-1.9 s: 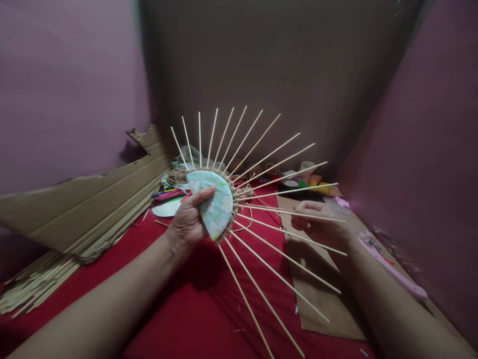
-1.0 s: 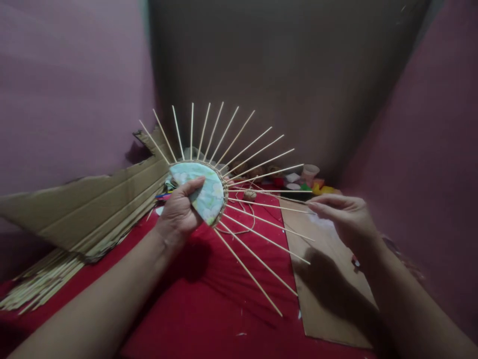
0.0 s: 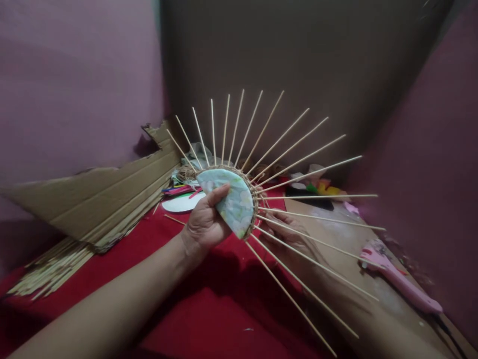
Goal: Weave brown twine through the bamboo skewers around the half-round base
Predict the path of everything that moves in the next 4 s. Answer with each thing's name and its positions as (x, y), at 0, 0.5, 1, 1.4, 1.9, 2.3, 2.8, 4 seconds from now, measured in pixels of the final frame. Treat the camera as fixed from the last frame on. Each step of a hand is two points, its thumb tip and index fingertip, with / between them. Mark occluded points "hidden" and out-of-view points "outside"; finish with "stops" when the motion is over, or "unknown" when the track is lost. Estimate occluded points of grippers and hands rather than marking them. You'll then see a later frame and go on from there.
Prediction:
half-round base with bamboo skewers: (227, 198) (235, 203) (235, 203) (228, 198) (214, 186) (207, 182) (221, 190) (243, 206)
brown twine strand: (265, 209) (269, 217) (271, 219) (274, 214) (278, 209) (280, 198) (261, 217) (274, 223)
right hand: (264, 215)/(253, 209) (262, 221)/(254, 218) (259, 225)/(261, 225) (282, 228)/(285, 231) (306, 222)/(312, 227) (303, 214)/(310, 218) (280, 232)/(282, 238) (269, 220)/(263, 221)

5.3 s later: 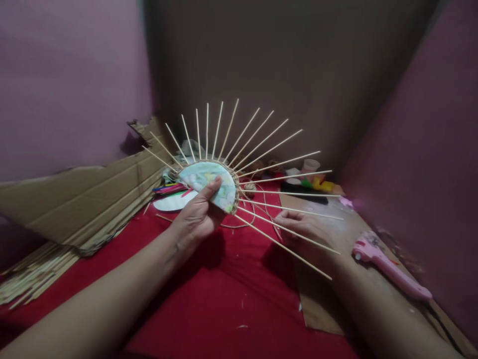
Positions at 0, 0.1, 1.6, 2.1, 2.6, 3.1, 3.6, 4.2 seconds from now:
half-round base with bamboo skewers: (212, 183) (214, 185) (192, 169) (186, 166) (184, 163) (218, 186) (225, 191) (229, 195)
brown twine strand: (266, 213) (266, 212) (268, 199) (268, 195) (266, 198) (257, 210) (268, 218) (271, 219)
left hand: (221, 181)/(220, 174) (221, 180)/(225, 177) (205, 167)/(200, 156) (200, 166)/(194, 157) (192, 161)/(192, 156) (224, 180)/(226, 176) (242, 192)/(237, 188) (250, 200)/(248, 205)

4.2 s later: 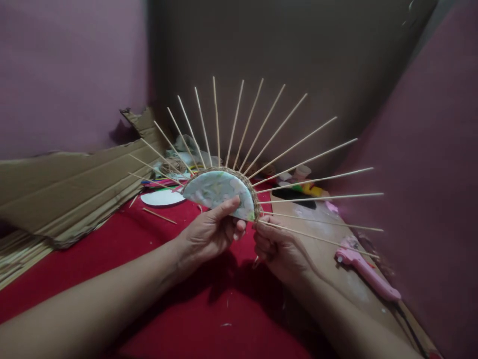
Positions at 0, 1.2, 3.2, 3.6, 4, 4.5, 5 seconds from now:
half-round base with bamboo skewers: (222, 192) (198, 174) (225, 197) (225, 198) (222, 196) (213, 188) (206, 182)
brown twine strand: (261, 219) (261, 201) (268, 221) (266, 215) (266, 215) (267, 191) (272, 193)
left hand: (243, 199)/(240, 204) (234, 187)/(230, 187) (243, 204)/(245, 204) (242, 207)/(242, 203) (239, 204)/(241, 200) (232, 197)/(231, 192) (228, 191)/(227, 187)
right hand: (257, 226)/(264, 230) (276, 216)/(274, 221) (262, 221)/(263, 223) (263, 223)/(264, 221) (274, 213)/(278, 218) (303, 213)/(305, 215) (300, 213)/(304, 215)

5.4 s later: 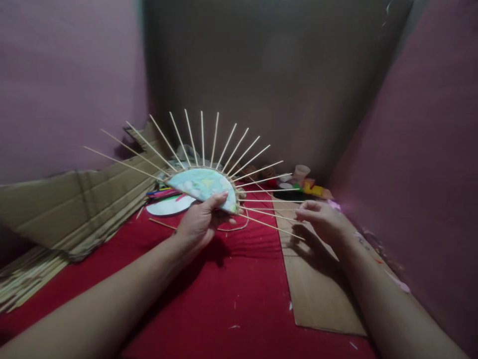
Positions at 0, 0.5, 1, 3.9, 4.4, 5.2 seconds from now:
half-round base with bamboo skewers: (205, 187) (206, 186) (204, 185) (244, 248) (247, 256) (280, 199)
brown twine strand: (265, 191) (266, 191) (269, 192) hidden hidden (234, 202)
right hand: (294, 212)/(301, 215) (292, 207)/(301, 212) (295, 206)/(303, 210) (271, 221)/(267, 212) (270, 221)/(266, 215) (258, 174)/(251, 170)

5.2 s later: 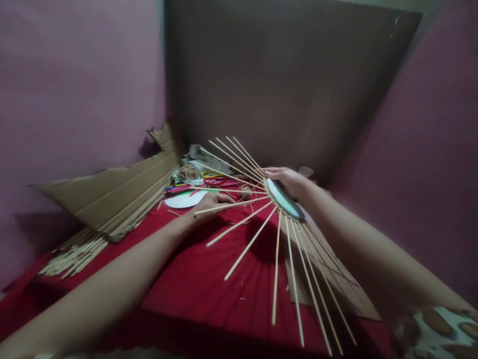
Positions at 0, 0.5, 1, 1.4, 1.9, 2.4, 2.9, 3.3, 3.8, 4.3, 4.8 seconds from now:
half-round base with bamboo skewers: (284, 198) (275, 213) (262, 208) (260, 217) (259, 219) (249, 214) (251, 217) (250, 217) (238, 220) (233, 241) (240, 236)
brown twine strand: (243, 199) (238, 209) (230, 208) (224, 213) (213, 212) (199, 218) (193, 223) (191, 225) (194, 226) (200, 212) (199, 222)
left hand: (237, 205)/(238, 207) (231, 228)/(235, 226) (233, 215)/(231, 225) (219, 225)/(226, 225) (198, 227)/(206, 233) (182, 241)/(187, 240) (171, 244)/(176, 242) (168, 245)/(174, 243) (179, 239)/(179, 244) (198, 217)/(197, 222) (189, 221)/(189, 224)
right hand: (264, 176)/(258, 171) (246, 190)/(241, 187) (233, 195)/(227, 192) (231, 204)/(226, 201) (230, 207)/(225, 205) (221, 202)/(214, 200) (224, 205)/(219, 201) (223, 204)/(219, 201) (202, 210)/(193, 206) (194, 232)/(180, 231) (202, 229)/(195, 229)

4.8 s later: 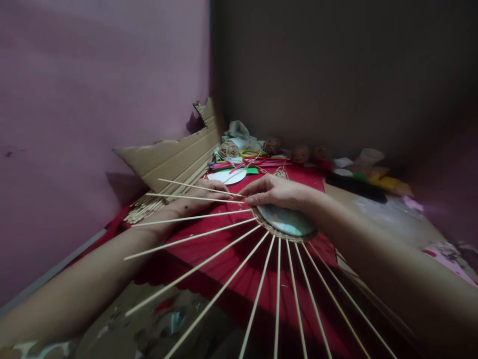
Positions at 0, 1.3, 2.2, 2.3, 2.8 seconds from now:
half-round base with bamboo skewers: (285, 218) (292, 198) (291, 212) (284, 218) (277, 233)
brown twine strand: (238, 197) (232, 215) (234, 237) (240, 233) (235, 221)
large ball of brown twine: (272, 147) (260, 151) (285, 169) stops
left hand: (229, 195)/(228, 198) (185, 243)/(211, 234) (205, 229)/(214, 223) (218, 222)/(224, 219) (231, 210)/(231, 212)
right hand: (245, 205)/(236, 203) (257, 187)/(253, 171) (255, 206)/(250, 190) (249, 216)/(241, 198) (239, 235)/(237, 209)

